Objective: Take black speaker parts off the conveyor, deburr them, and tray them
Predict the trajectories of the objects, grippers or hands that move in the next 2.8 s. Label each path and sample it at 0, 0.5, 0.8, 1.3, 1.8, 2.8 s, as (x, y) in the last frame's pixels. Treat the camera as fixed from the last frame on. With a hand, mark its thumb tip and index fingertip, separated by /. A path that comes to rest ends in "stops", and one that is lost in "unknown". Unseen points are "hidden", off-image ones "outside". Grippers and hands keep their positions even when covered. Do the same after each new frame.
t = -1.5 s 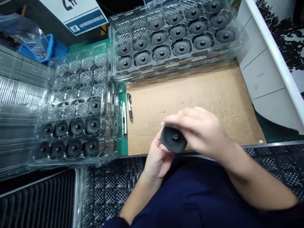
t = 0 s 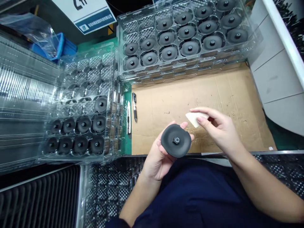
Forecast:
black speaker cone part: (176, 141) (177, 136) (174, 137) (170, 137) (176, 128) hidden
white wedge-shaped deburring pad: (195, 118) (169, 140) (168, 133) (197, 123) (190, 128) (163, 145)
left hand: (167, 147)/(174, 124) (173, 141)/(174, 122) (173, 142)/(169, 123) (163, 144)/(168, 122) (174, 136)/(174, 122) (188, 145)/(189, 139)
right hand: (197, 119)/(190, 112) (198, 140)/(180, 138) (191, 137)/(177, 132) (196, 123)/(190, 118) (183, 146)/(169, 138) (188, 141)/(171, 139)

